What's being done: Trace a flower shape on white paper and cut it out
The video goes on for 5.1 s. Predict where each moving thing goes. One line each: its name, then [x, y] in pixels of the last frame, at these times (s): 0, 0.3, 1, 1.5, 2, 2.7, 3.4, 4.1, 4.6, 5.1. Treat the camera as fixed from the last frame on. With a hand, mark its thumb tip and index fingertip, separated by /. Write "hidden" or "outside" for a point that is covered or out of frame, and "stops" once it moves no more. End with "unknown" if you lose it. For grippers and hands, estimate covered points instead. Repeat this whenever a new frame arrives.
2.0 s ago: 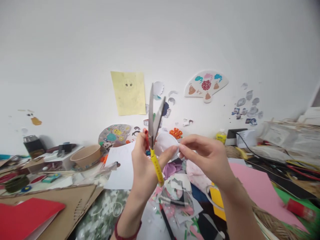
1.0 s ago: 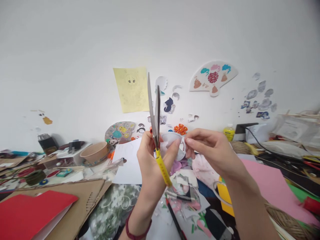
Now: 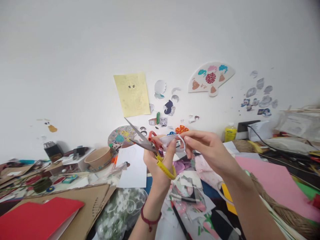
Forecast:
scissors with red and yellow handles: [151, 148] [153, 148] [155, 148] [156, 146] [157, 144] [165, 148] [168, 146] stops
white paper cutout: [170, 141] [171, 140] [171, 139] [170, 139] [170, 140] [188, 121] [182, 129] [173, 132] [172, 136] [172, 135]
left hand: [175, 139]/[162, 147] [175, 140]/[163, 147] [175, 140]/[165, 147] [173, 140]/[164, 147] [171, 141]/[162, 145] [167, 159]/[156, 153] [168, 156]/[161, 152] [171, 154]/[163, 153] [172, 154]/[162, 155] [173, 155]/[165, 155]
right hand: [184, 138]/[177, 139] [183, 135]/[177, 141] [182, 133]/[181, 143] [182, 133]/[181, 141] [180, 140]/[181, 142] [199, 125]/[198, 126] [192, 132]/[191, 133] [185, 138]/[184, 138] stops

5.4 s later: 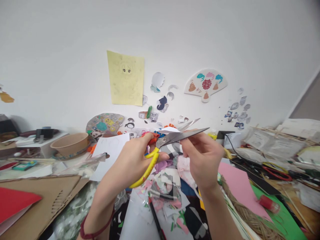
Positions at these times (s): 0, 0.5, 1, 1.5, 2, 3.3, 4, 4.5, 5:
scissors with red and yellow handles: [162, 141] [161, 143] [163, 143] [164, 141] [162, 142] [167, 139] [155, 143] [156, 145] [151, 145]
white paper cutout: [170, 131] [167, 136] [169, 134] [172, 130] [168, 134] [175, 129] [182, 129] [181, 125] [183, 121]
left hand: [166, 151]/[158, 149] [163, 154]/[153, 151] [167, 154]/[151, 153] [167, 152]/[157, 150] [165, 151]/[153, 152] [164, 153]/[158, 150] [157, 156]/[146, 154] [160, 158]/[150, 158] [154, 155]/[149, 156]
right hand: [181, 137]/[181, 139] [181, 139]/[181, 139] [184, 139]/[185, 140] [183, 135]/[183, 139] [179, 137]/[179, 135] [184, 132]/[184, 136] [190, 129]/[191, 130] [190, 128]/[190, 130] [194, 126]/[194, 127]

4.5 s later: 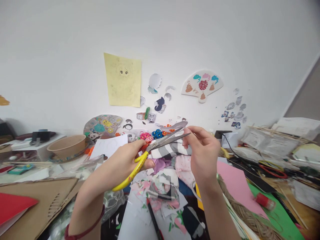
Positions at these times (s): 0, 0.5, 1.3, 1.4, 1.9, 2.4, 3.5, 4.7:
scissors with red and yellow handles: [153, 145] [147, 146] [134, 126] [135, 127] [135, 126] [135, 126] [157, 144] [155, 145]
white paper cutout: [176, 126] [178, 121] [159, 135] [159, 135] [159, 138] [160, 138] [203, 121] [195, 122]
left hand: [156, 159]/[146, 158] [150, 156]/[146, 157] [153, 137]/[143, 136] [152, 137]/[144, 136] [152, 137]/[143, 136] [153, 137]/[143, 137] [158, 150]/[147, 144] [158, 155]/[143, 149]
right hand: [185, 128]/[185, 130] [188, 127]/[189, 127] [170, 139]/[170, 143] [168, 142]/[170, 145] [166, 149]/[168, 149] [166, 150]/[169, 149] [194, 131]/[195, 133] [196, 136]/[195, 133]

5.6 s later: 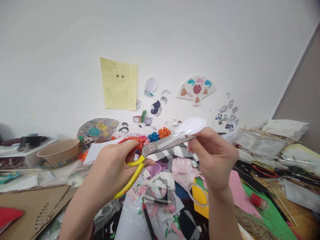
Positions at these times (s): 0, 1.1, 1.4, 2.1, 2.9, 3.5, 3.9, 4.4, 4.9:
scissors with red and yellow handles: [150, 149] [133, 132] [137, 134] [152, 151] [151, 151] [148, 151] [153, 149] [155, 147] [154, 147]
white paper cutout: [190, 127] [161, 133] [162, 135] [202, 117] [204, 118] [196, 120] [189, 120] [185, 121] [184, 121]
left hand: [151, 159]/[134, 160] [155, 140]/[141, 144] [157, 141]/[142, 146] [148, 160]/[142, 151] [148, 162]/[139, 154] [149, 161]/[137, 156] [152, 158]/[141, 154] [155, 157]/[143, 156] [155, 157]/[142, 153]
right hand: [190, 138]/[190, 134] [169, 146]/[169, 146] [167, 148]/[168, 149] [195, 135]/[197, 136] [195, 135]/[197, 141] [189, 136]/[190, 137] [185, 137]/[185, 136] [181, 139]/[180, 139] [183, 139]/[182, 137]

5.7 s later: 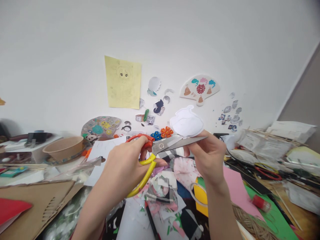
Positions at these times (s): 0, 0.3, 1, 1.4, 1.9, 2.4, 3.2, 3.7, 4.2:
scissors with red and yellow handles: [160, 146] [160, 147] [161, 147] [162, 147] [164, 148] [166, 149] [164, 150] [166, 150] [167, 149]
left hand: [162, 156]/[147, 154] [166, 158]/[147, 155] [166, 157]/[148, 154] [168, 158]/[148, 154] [168, 157]/[150, 154] [169, 158]/[151, 157] [165, 159]/[148, 158] [165, 159]/[151, 158] [167, 159]/[153, 157]
right hand: [186, 140]/[187, 139] [186, 141]/[188, 140] [184, 141]/[185, 141] [184, 141]/[186, 144] [187, 143]/[190, 144] [189, 143]/[193, 145] [188, 145]/[192, 147] [189, 146]/[194, 146] [191, 142]/[193, 151]

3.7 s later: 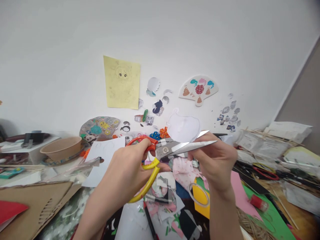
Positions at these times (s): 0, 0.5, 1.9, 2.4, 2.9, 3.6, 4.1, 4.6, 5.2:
white paper cutout: [183, 128] [187, 125] [189, 123] [198, 120] [204, 123] [203, 122] [206, 121] [196, 119] [195, 123]
left hand: [164, 160]/[149, 158] [165, 159]/[151, 158] [169, 157]/[150, 158] [173, 156]/[151, 158] [169, 154]/[150, 156] [169, 154]/[150, 156] [169, 155]/[150, 159] [170, 156]/[149, 155] [172, 159]/[150, 156]
right hand: [188, 146]/[192, 146] [189, 142]/[191, 152] [190, 140]/[191, 141] [190, 139]/[193, 142] [196, 138]/[196, 136] [199, 138]/[197, 142] [197, 137]/[196, 141] [195, 137]/[196, 139] [197, 141]/[198, 142]

